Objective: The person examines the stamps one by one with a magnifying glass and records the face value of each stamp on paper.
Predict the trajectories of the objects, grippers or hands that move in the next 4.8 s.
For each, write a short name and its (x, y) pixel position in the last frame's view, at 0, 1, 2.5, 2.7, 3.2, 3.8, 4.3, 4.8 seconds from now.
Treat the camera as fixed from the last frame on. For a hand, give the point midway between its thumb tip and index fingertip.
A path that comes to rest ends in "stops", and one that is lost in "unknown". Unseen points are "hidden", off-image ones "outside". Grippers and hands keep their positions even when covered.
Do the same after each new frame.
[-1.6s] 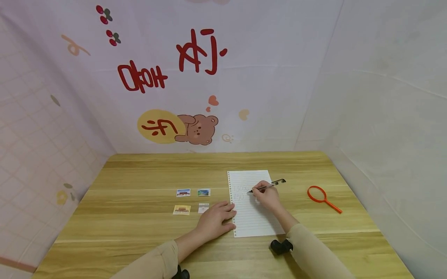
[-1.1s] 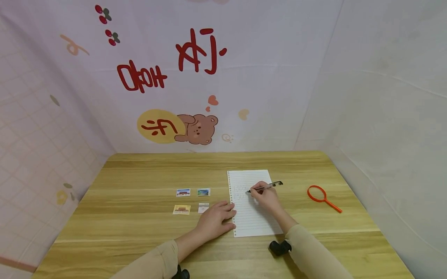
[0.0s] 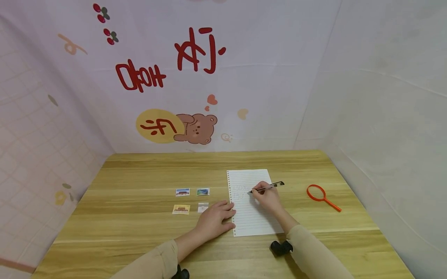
black pen: (266, 188) (267, 189) (264, 191) (266, 189) (274, 192) (280, 196) (276, 203) (282, 204)
right hand: (254, 192) (255, 195) (248, 194) (250, 191) (258, 191) (267, 191) (272, 189) (278, 188)

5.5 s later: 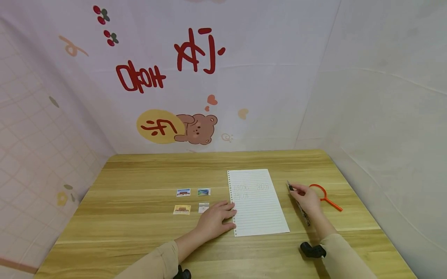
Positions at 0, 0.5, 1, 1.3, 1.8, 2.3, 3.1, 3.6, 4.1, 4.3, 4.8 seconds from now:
red magnifying glass: (324, 198) (324, 198) (324, 198) (324, 198) (324, 198) (324, 198) (325, 198) (325, 198) (325, 198) (327, 197) (317, 189)
right hand: (292, 190) (291, 191) (291, 192) (293, 191) (312, 187) (328, 191) (330, 198) (330, 200) (331, 201) (333, 201) (321, 193)

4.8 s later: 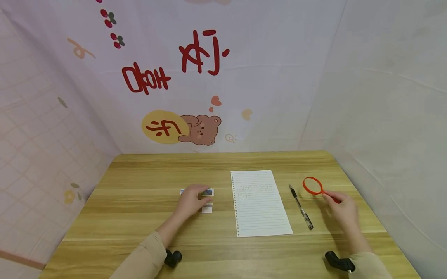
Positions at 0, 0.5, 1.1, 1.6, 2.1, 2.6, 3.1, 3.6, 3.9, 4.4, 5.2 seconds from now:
red magnifying glass: (321, 191) (288, 187) (255, 191) (237, 191) (223, 193) (220, 192) (218, 191) (217, 191) (217, 191) (219, 192) (248, 190)
right hand: (325, 195) (293, 191) (259, 195) (240, 195) (226, 196) (222, 194) (220, 194) (219, 194) (219, 194) (221, 195) (252, 192)

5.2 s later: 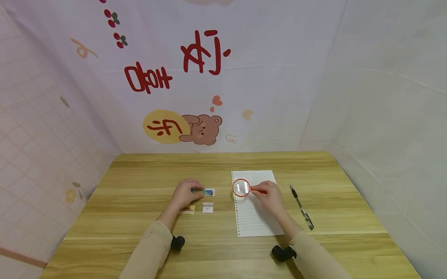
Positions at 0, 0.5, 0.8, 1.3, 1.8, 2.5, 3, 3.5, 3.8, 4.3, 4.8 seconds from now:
red magnifying glass: (249, 188) (289, 186) (307, 188) (319, 194) (321, 196) (327, 198) stops
right hand: (253, 191) (294, 189) (312, 192) (323, 197) (325, 200) (333, 201) (334, 199) (317, 196) (308, 196) (299, 196) (296, 197)

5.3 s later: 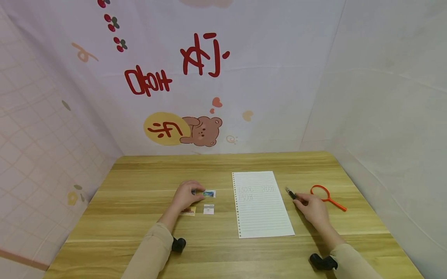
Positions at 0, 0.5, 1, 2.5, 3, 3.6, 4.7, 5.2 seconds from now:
black pen: (300, 205) (300, 203) (298, 201) (301, 197) (289, 193) stops
left hand: (205, 195) (205, 195) (205, 195) (213, 196) (240, 216) (245, 222) stops
right hand: (297, 199) (295, 196) (293, 193) (286, 189) (273, 190) (271, 192) (271, 196) (272, 198)

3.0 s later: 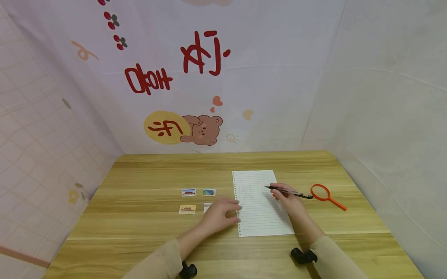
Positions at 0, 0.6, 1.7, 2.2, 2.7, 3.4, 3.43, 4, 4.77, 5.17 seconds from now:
right hand: (273, 189) (272, 191) (271, 195) (272, 197) (275, 195) (274, 195) (274, 195) (275, 198) (277, 195) (279, 198)

